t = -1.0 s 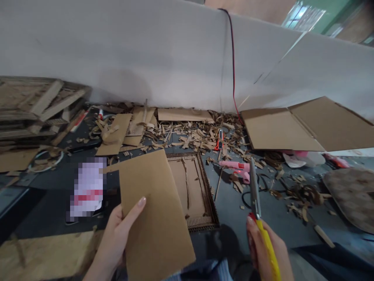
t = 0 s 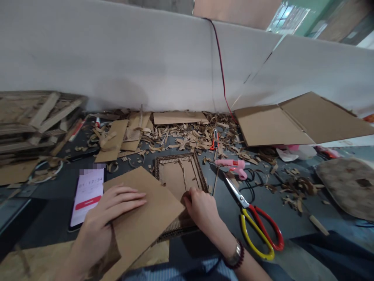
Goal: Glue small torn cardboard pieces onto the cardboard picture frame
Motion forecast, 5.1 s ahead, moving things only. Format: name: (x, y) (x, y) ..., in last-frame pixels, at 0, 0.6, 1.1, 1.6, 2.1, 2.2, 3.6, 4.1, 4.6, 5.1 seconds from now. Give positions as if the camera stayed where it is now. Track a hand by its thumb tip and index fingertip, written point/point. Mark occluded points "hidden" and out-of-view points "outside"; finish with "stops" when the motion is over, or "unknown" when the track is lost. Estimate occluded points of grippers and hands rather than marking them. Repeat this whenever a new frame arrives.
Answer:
flat cardboard sheet: (143, 215) (134, 203) (163, 199) (162, 210) (133, 198) (129, 196) (112, 180) (119, 184) (118, 186) (117, 193)
red and yellow scissors: (250, 215) (250, 215) (250, 215) (250, 215) (247, 210) (247, 210) (282, 217) (281, 224) (202, 249) (198, 248)
thin cardboard sliver: (184, 176) (221, 149) (250, 128) stops
left hand: (128, 208)/(143, 205) (120, 208)/(133, 208) (136, 198)/(134, 185) (156, 213)/(155, 209) (131, 207)/(126, 198) (130, 203)/(126, 194) (120, 189)/(114, 181) (140, 190)/(133, 185) (144, 182)/(139, 176) (151, 187)/(146, 179)
right hand: (189, 198)/(189, 200) (225, 177)/(226, 175) (183, 213)/(194, 227) (185, 203)/(188, 217) (247, 211)/(246, 205) (249, 216)/(247, 208) (299, 236)/(272, 211) (252, 217)/(236, 225) outside/(205, 266) outside/(195, 259)

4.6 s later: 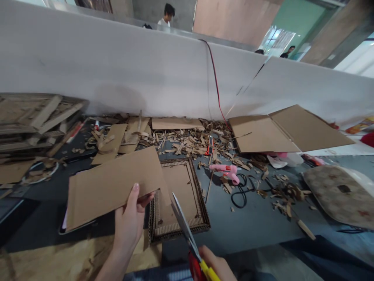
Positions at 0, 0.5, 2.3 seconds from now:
flat cardboard sheet: (116, 186) (114, 194) (135, 194)
red and yellow scissors: (194, 250) (188, 244) (190, 236)
left hand: (140, 183)/(136, 178) (147, 188)/(143, 181) (164, 196)/(167, 200)
right hand: outside/(197, 269) (197, 279)/(186, 261) (186, 243)/(184, 250)

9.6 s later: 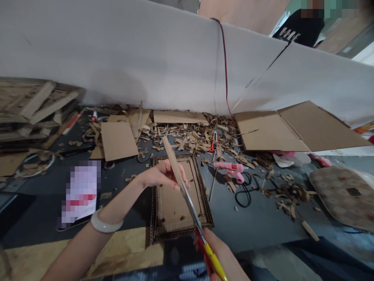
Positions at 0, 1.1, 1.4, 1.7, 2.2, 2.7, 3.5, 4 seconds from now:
red and yellow scissors: (202, 237) (205, 241) (206, 242) (205, 243) (203, 242) hidden hidden (201, 245)
narrow cardboard strip: (173, 162) (176, 168) (176, 169) (176, 171) (176, 168) (177, 172) (176, 173) (178, 177)
left hand: (179, 193)/(183, 182) (181, 195)/(184, 185) (181, 195)/(184, 185) (181, 196)/(184, 186) (178, 192)/(186, 183) (180, 199)/(187, 190) (179, 192)/(186, 183) (180, 201)/(188, 192)
right hand: (211, 280)/(198, 250) (198, 242)/(205, 260) (197, 243)/(206, 261) (196, 246)/(207, 263) (198, 248)/(206, 266) unknown

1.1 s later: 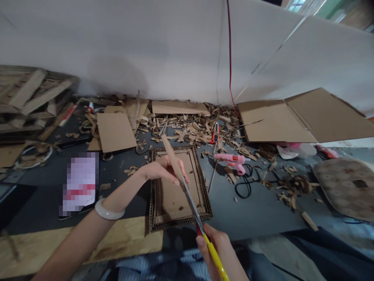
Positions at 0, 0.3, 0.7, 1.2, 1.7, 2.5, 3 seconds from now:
narrow cardboard strip: (173, 160) (172, 161) (172, 162) (172, 160) (173, 164) (173, 165) (174, 169)
left hand: (178, 186)/(181, 176) (178, 187)/(181, 177) (177, 187)/(181, 178) (174, 184)/(183, 175) (176, 191)/(184, 182) (175, 184)/(183, 175) (177, 193)/(185, 184)

